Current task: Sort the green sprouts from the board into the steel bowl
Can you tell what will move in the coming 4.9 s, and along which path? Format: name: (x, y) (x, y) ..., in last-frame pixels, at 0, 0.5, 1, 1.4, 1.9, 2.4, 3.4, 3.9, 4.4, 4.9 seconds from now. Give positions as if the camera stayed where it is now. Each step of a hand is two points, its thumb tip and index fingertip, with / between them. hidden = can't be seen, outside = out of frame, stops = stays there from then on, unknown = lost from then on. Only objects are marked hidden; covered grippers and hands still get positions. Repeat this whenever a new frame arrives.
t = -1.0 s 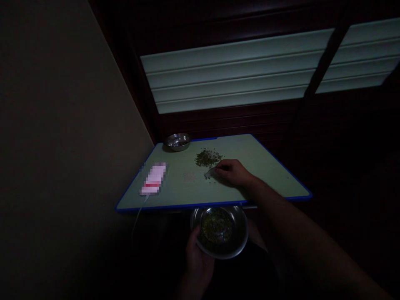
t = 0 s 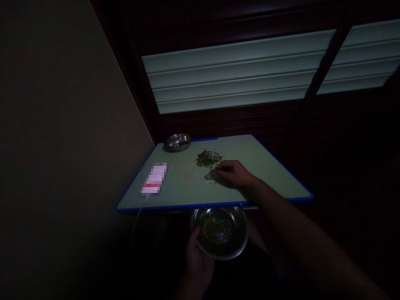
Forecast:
small clear plastic scraper: (211, 174) (211, 175) (211, 175) (212, 176) (212, 176) (211, 174) (207, 175) (205, 177) (206, 181) (201, 184)
right hand: (216, 172)/(216, 174) (216, 173)/(217, 174) (217, 173)/(217, 175) (217, 174)/(217, 176) (216, 175)/(217, 177) (218, 171)/(219, 175) (212, 173)/(212, 174) (210, 176)/(209, 177) (211, 179)/(211, 179) (206, 182)/(203, 183)

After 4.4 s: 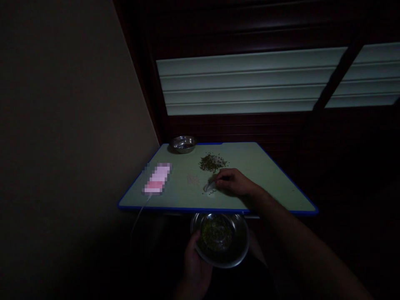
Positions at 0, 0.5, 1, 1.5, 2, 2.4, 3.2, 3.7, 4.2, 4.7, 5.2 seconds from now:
small clear plastic scraper: (209, 185) (204, 187) (212, 179) (215, 185) (209, 201) (212, 180) (220, 176) (220, 175) (216, 174) stops
right hand: (214, 184)/(214, 184) (209, 187)/(206, 187) (222, 178)/(222, 179) (221, 184)/(222, 185) (217, 202)/(215, 202) (220, 181)/(220, 183) (226, 175)/(227, 178) (224, 175)/(225, 178) (221, 174)/(221, 176) (219, 177)/(218, 178) (223, 177)/(223, 178)

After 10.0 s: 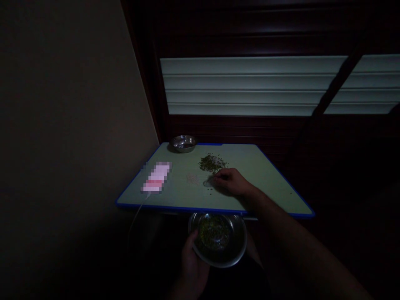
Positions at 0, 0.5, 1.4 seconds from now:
small clear plastic scraper: (209, 181) (212, 186) (215, 171)
right hand: (214, 181)/(214, 182) (216, 187)/(217, 181) (222, 176)/(223, 174)

